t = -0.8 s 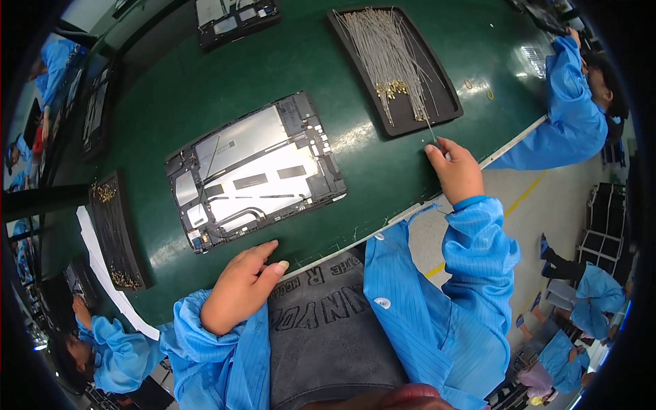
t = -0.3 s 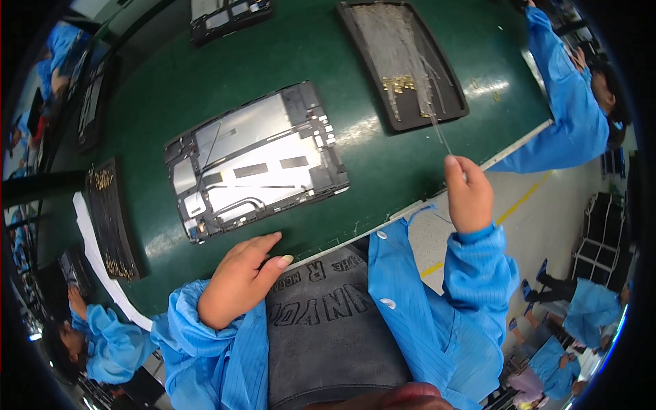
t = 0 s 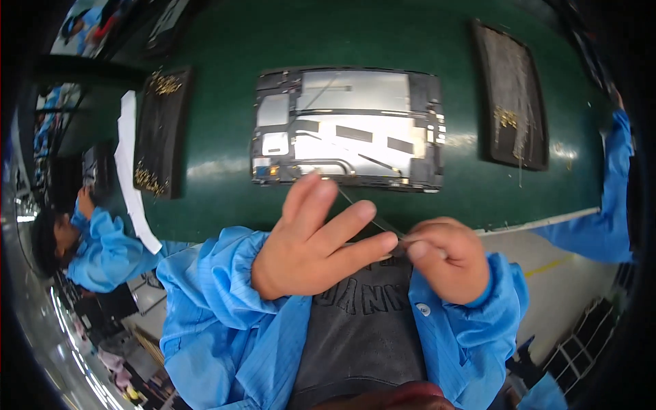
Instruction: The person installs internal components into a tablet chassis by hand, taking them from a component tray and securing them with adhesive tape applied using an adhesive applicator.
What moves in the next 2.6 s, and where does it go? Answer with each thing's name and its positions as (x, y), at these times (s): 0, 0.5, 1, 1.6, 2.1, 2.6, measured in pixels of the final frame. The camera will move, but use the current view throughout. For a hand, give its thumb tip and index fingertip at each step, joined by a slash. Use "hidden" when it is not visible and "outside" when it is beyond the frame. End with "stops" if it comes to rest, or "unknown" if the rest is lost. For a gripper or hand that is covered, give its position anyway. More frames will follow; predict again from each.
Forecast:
open tablet chassis: (348, 129) (348, 129) (348, 129) (348, 129) (341, 119) outside
thin grey cable with gold connector: (373, 218) (375, 181) hidden hidden hidden hidden
white pen-shaped applicator: hidden (432, 182) (414, 180) (391, 168) (429, 206) (451, 33)
left hand: (365, 247)/(376, 226) (367, 191)/(373, 178) (365, 194)/(369, 180) (338, 170)/(343, 156) (233, 93)/(242, 99) (254, 15)/(262, 29)
right hand: (421, 248)/(419, 240) (469, 154)/(455, 140) (442, 174)/(444, 152) (396, 146)/(397, 136) (438, 134)/(421, 159) outside

